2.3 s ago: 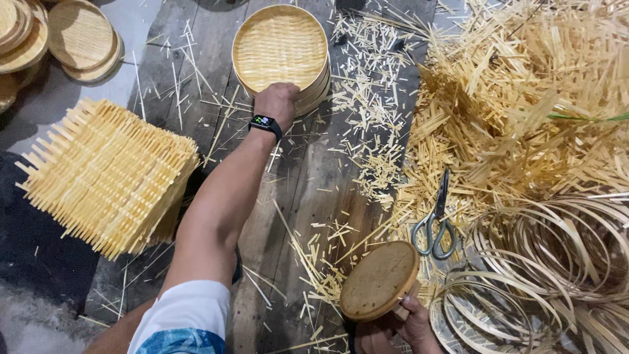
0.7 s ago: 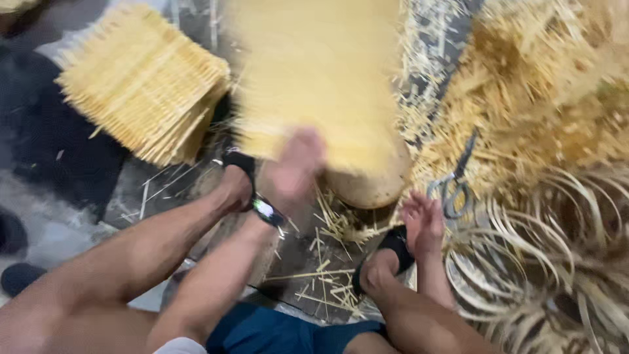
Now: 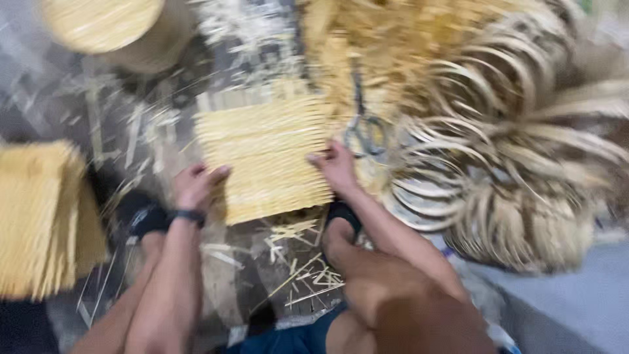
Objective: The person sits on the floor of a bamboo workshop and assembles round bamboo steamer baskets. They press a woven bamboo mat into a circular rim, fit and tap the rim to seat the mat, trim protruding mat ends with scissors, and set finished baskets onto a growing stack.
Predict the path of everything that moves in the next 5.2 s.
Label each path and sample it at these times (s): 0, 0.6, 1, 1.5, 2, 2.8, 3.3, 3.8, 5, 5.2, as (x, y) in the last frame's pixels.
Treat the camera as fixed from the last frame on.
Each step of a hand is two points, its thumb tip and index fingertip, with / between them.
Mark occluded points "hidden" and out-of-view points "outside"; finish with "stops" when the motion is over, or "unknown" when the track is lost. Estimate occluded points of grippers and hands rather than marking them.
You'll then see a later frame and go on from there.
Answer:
woven bamboo mat: (263, 157) (264, 175) stops
thin bamboo rim hoop: hidden (559, 255) outside outside (276, 288) (288, 224) (270, 189) (264, 169) (248, 180) (246, 178)
left hand: (225, 171)/(219, 171) (197, 178)/(166, 171) (388, 341)/(394, 322) (239, 338)/outside (132, 279)/(154, 291) (181, 219)/(210, 244) (184, 208)/(193, 192) (214, 180)/(210, 177) (200, 176)/(195, 176) (201, 174)/(194, 172)
right hand: (305, 155)/(311, 147) (557, 238)/(568, 234) outside outside (390, 248)/(352, 230) (383, 165)/(365, 185) (333, 179)/(329, 160) (311, 154)/(313, 146) (288, 161)/(294, 154) (287, 162)/(294, 154)

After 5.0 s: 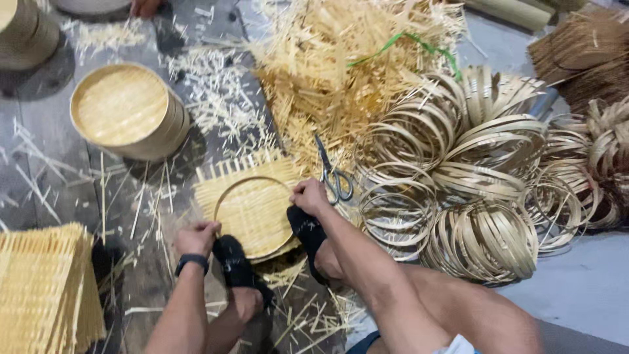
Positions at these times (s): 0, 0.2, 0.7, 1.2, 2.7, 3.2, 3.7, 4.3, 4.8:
woven bamboo mat: (253, 209) (253, 209) (254, 202) (254, 199) (258, 211) (255, 207) (254, 203) (247, 196) (252, 197)
thin bamboo rim hoop: (258, 216) (256, 214) (256, 209) (253, 207) (255, 206) (251, 202) (248, 199) (242, 193) (248, 195)
left hand: (219, 220)/(214, 221) (220, 217)/(213, 218) (235, 169)/(234, 167) (233, 172)/(230, 175) (243, 166)/(238, 177) (229, 161)/(216, 158) (220, 191)/(218, 197) (207, 188)/(208, 189) (209, 186)/(213, 194)
right hand: (288, 195)/(292, 190) (287, 195)/(292, 189) (251, 236)/(240, 208) (238, 244)/(234, 221) (263, 166)/(273, 182) (236, 170)/(233, 175) (216, 171)/(232, 170) (206, 176)/(214, 170) (206, 176)/(217, 174)

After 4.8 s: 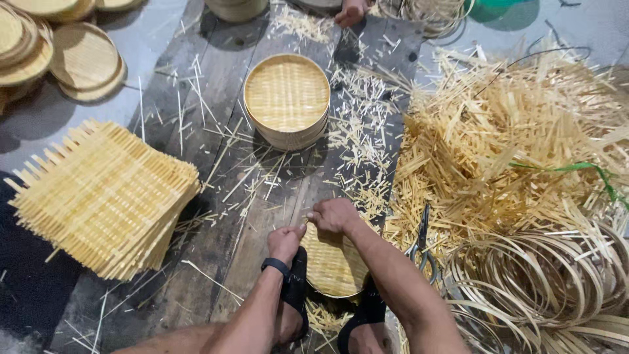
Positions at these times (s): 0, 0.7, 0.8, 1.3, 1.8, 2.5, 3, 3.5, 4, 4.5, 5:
round wooden mold with handle: hidden hidden hidden (345, 276) (339, 276) (331, 274) (332, 275) (326, 274) (335, 278) (334, 284) (331, 284)
woven bamboo mat: (336, 258) (334, 253) (334, 256) (353, 265) (344, 278) (330, 275) (327, 274) (323, 273) (332, 279) (330, 288) (325, 283)
thin bamboo rim hoop: (336, 258) (334, 253) (334, 256) (353, 265) hidden hidden hidden hidden hidden hidden hidden
large metal scissors: (423, 248) (423, 248) (423, 248) (423, 248) (420, 255) (410, 299) (380, 293) (390, 290) (385, 283) (370, 273) (380, 281)
left hand: (305, 223)/(303, 232) (311, 211)/(308, 219) (308, 215)/(302, 213) (353, 258)/(357, 237) (339, 305)/(327, 259) (335, 298)/(345, 265) (326, 296)/(343, 254) (332, 302)/(337, 250) (345, 301)/(341, 252) (328, 312)/(349, 264) (331, 300)/(356, 268)
right hand: (310, 215)/(319, 216) (307, 210)/(317, 215) (311, 213)/(317, 201) outside/(480, 353) (409, 281)/(432, 268) (396, 308)/(395, 320) (368, 298)/(373, 311) (377, 310)/(392, 323) (390, 299)/(403, 291) (385, 289)/(402, 285) (389, 290)/(397, 283)

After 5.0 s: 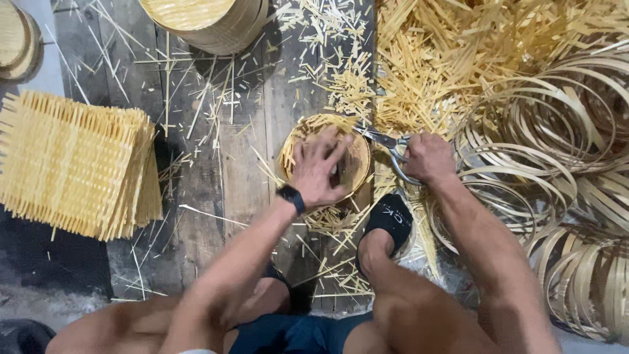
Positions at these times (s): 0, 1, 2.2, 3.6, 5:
round wooden mold with handle: (330, 160) (329, 165) (326, 157) (322, 153) (322, 147)
woven bamboo mat: (324, 160) (324, 163) (323, 153) (323, 152) (322, 145)
large metal scissors: (391, 146) (370, 137) (372, 131) (378, 132) (413, 109)
left hand: (336, 176)/(351, 135) (324, 197)/(347, 168) (334, 178)/(335, 125) (334, 182)/(349, 138) (318, 96)/(314, 89)
right hand: (402, 152)/(411, 142) (395, 149)/(402, 130) (401, 142)/(404, 127) (400, 149)/(406, 134) (407, 135)/(445, 115)

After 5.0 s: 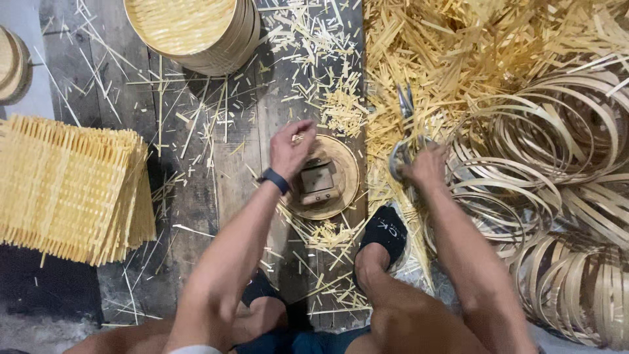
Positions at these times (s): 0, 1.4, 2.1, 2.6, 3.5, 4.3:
round wooden mold with handle: (319, 179) (329, 168) (336, 173) (339, 168) (336, 169) (329, 161)
woven bamboo mat: (319, 177) (327, 150) (334, 151) (341, 149) (335, 148) (329, 142)
thin bamboo rim hoop: (319, 177) (327, 149) (334, 149) (341, 146) (335, 146) (329, 141)
left hand: (315, 131)/(310, 122) (325, 156)/(330, 140) (312, 166)/(317, 142) (329, 154)/(333, 137) (323, 151)/(330, 134) (319, 149)/(319, 132)
right hand: (400, 162)/(436, 142) (341, 155)/(334, 134) (353, 155)/(356, 138) (343, 148)/(346, 138) (338, 147)/(342, 136) (331, 139)/(337, 132)

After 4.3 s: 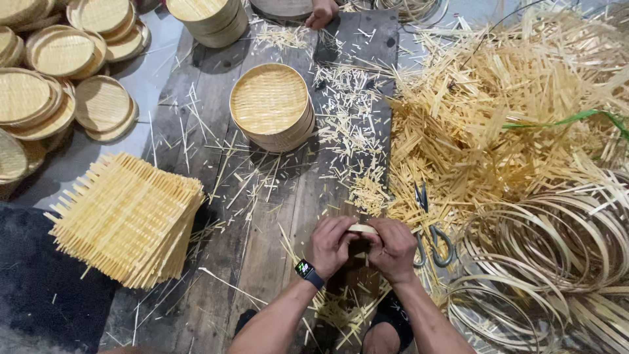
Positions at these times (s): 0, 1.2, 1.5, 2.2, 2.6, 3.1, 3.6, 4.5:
round wooden mold with handle: (360, 246) (366, 216) hidden hidden hidden (348, 249) (348, 255) (416, 238)
woven bamboo mat: (362, 230) (359, 229) (348, 252) (342, 264) (342, 263) (328, 242) (339, 247) (318, 242)
thin bamboo rim hoop: (362, 229) (359, 229) (348, 252) (342, 264) (342, 263) (328, 242) (339, 247) (318, 242)
left hand: (351, 235)/(354, 220) (362, 240)/(348, 212) (346, 215)/(338, 214) (343, 242)/(332, 225) (333, 234)/(320, 223) (319, 224)/(319, 213) (328, 237)/(330, 229) (286, 239)/(282, 238)
right hand: (364, 228)/(369, 223) (369, 250)/(375, 233) (365, 227)/(367, 217) (341, 252)/(355, 229) (355, 250)/(367, 236) (351, 265)/(385, 236) (348, 261)/(370, 240) (410, 238)/(447, 220)

